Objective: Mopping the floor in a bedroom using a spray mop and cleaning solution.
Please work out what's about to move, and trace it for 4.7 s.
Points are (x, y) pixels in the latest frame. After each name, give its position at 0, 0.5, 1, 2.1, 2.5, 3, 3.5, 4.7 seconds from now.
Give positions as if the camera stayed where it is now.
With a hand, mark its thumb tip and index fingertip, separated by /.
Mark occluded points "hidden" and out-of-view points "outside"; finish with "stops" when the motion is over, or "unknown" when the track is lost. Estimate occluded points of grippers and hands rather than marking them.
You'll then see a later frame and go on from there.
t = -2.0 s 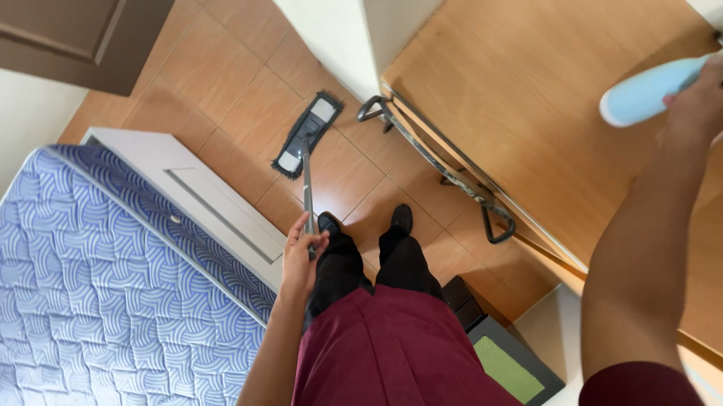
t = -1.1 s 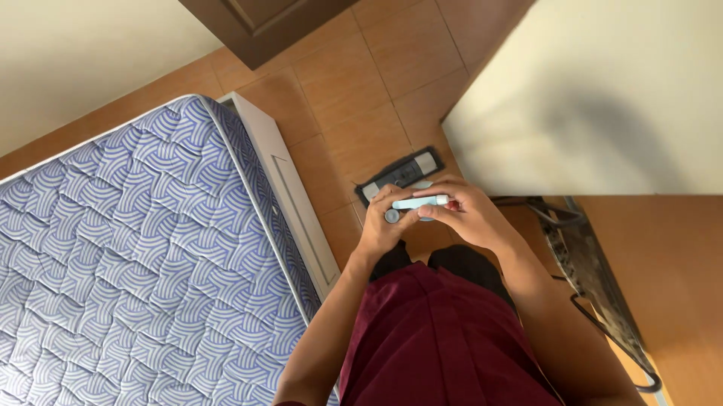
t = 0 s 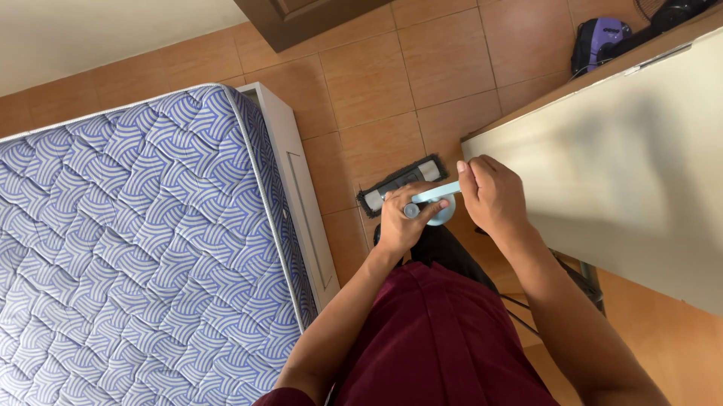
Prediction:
light blue spray bottle: (437, 201) (434, 200) (436, 210) (433, 203) (432, 201) (434, 200) (433, 190) (439, 182)
right hand: (461, 165)/(471, 178) (461, 183)/(470, 207) (459, 187)/(466, 203) (460, 204)/(469, 201) (459, 198)/(465, 199) (464, 193)/(470, 198) (467, 193)/(474, 197) (472, 192)/(477, 181)

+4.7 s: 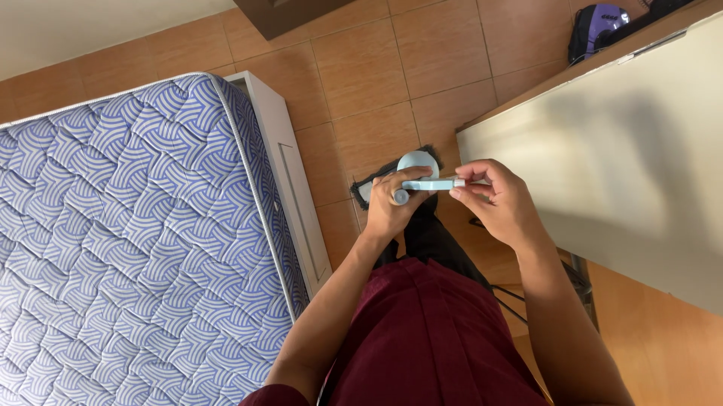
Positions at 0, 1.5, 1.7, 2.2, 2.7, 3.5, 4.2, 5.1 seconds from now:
gray flat mop: (394, 180) (431, 142) (420, 148) (409, 101) (341, 67) (312, 72) (318, 77) (317, 76)
light blue spray bottle: (423, 178) (471, 174) (488, 181) (483, 171) (458, 166) (431, 163) (429, 157) (431, 151)
left hand: (433, 192)/(429, 175) (473, 152)/(462, 142) (433, 134)/(430, 153) (385, 74)/(368, 112) (355, 107)/(346, 120) (321, 107)/(314, 106) (341, 114)/(331, 110) (341, 116)/(330, 110)
right hand: (455, 189)/(460, 177) (463, 161)/(457, 125) (471, 150)/(470, 137) (479, 144)/(473, 121) (440, 123)/(440, 120) (405, 122)/(404, 123) (404, 121)/(401, 117) (410, 111)/(410, 108)

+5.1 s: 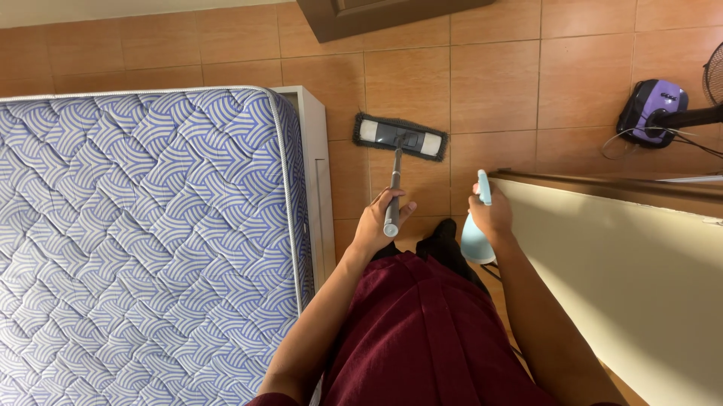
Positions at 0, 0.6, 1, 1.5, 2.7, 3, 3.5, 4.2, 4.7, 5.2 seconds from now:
gray flat mop: (398, 160) (405, 167) (431, 198) (447, 254) (463, 130) (477, 72) (491, 166) (501, 79) (496, 171) (483, 165)
light blue spray bottle: (478, 227) (472, 253) (487, 289) outside outside stops
left hand: (414, 207)/(402, 194) (396, 210)/(403, 208) (437, 256)/(427, 246) (436, 328)/(419, 294) (471, 223)/(466, 211) (473, 141)/(474, 129) (492, 279)/(514, 278) (475, 198)/(487, 174) (476, 267)/(508, 259) (466, 269)/(472, 234)
right hand: (473, 196)/(473, 191) (475, 220)/(477, 216) (504, 295)/(509, 288) outside (486, 231)/(495, 226) (480, 147)/(483, 136) (515, 286)/(508, 276) (511, 171)/(509, 169) (509, 273)/(510, 266) (479, 242)/(473, 241)

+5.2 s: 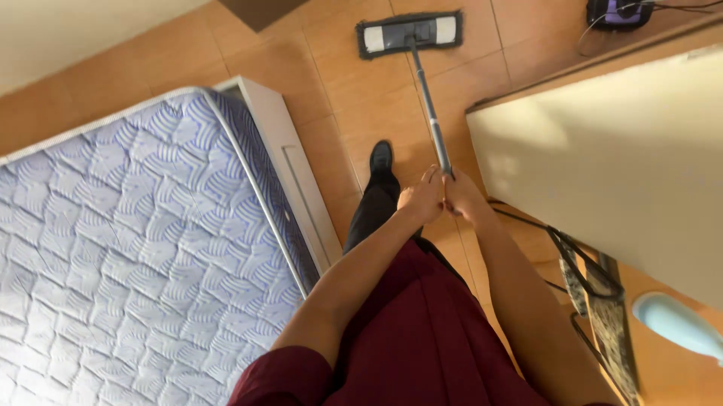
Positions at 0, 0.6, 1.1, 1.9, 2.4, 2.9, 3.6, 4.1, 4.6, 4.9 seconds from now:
gray flat mop: (426, 90) (360, 122) (259, 0) (330, 156) (293, 68) (336, 104) (434, 193) (405, 49) (436, 117) (426, 22)
left hand: (441, 206)/(438, 168) (402, 226)/(412, 195) (315, 126)/(305, 93) (357, 245)/(375, 220) (309, 164)/(310, 136) (329, 182)/(341, 163) (436, 267)/(453, 248) (410, 197)/(418, 178) (430, 172)/(439, 159) (418, 170)/(427, 154)
right hand: (446, 173)/(441, 175) (409, 215)/(408, 217) (292, 75)/(295, 82) (372, 243)/(374, 235) (344, 158)/(348, 159) (373, 199)/(380, 193) (467, 311)/(470, 299) (432, 136)/(433, 140) (474, 226)/(476, 221) (451, 115)/(450, 116)

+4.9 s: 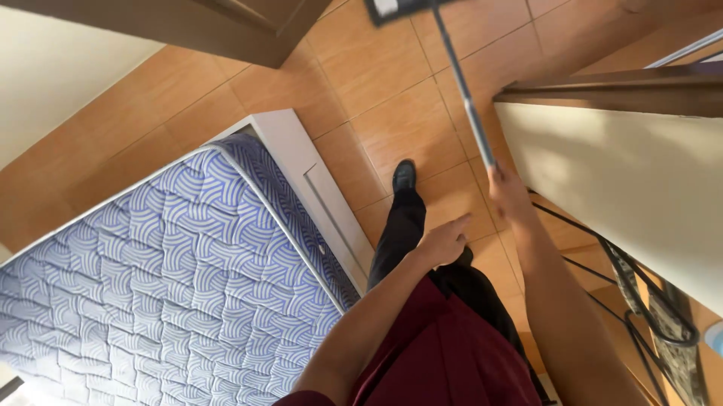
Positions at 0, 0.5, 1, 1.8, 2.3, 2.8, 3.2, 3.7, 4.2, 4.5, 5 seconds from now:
gray flat mop: (455, 65) (488, 183) (481, 235) (466, 268) (458, 353) outside outside outside outside outside (516, 405)
light blue spray bottle: (715, 337) (715, 337) (715, 337) (715, 337) outside (519, 381) (519, 385) outside outside outside outside
left hand: (462, 237)/(468, 213) (500, 293)/(502, 268) (514, 319)/(517, 303) (467, 355)/(455, 338) outside outside outside outside outside outside outside
right hand: (493, 171)/(490, 166) (525, 276)/(519, 274) (521, 328)/(511, 319) outside outside (499, 400)/(498, 387) (503, 400)/(503, 386) outside outside outside outside

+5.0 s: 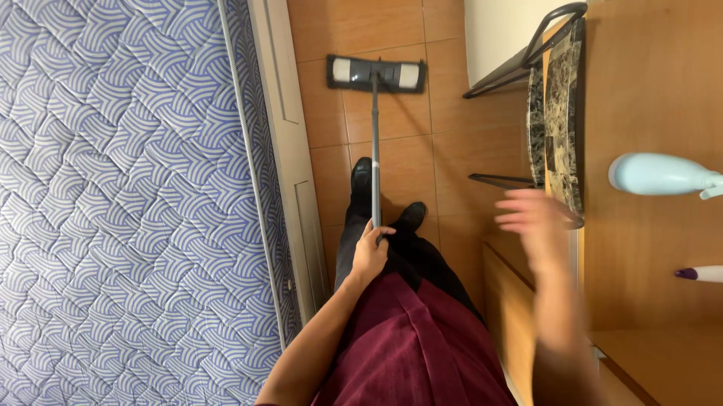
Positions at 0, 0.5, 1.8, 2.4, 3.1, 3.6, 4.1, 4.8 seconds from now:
gray flat mop: (375, 124) (417, 133) (454, 62) outside (391, 23) outside outside (267, 53)
left hand: (384, 239)/(393, 233) (445, 261)/(441, 244) (465, 188)/(490, 168) (391, 30)/(396, 3) (416, 141)/(430, 115) (363, 83)/(381, 49) (307, 24)/outside (318, 160)/(306, 115)
right hand: (529, 197)/(513, 196) (434, 231)/(426, 240) (476, 194)/(486, 181) outside (429, 134)/(427, 128) (377, 57)/(376, 66) outside (312, 135)/(318, 135)

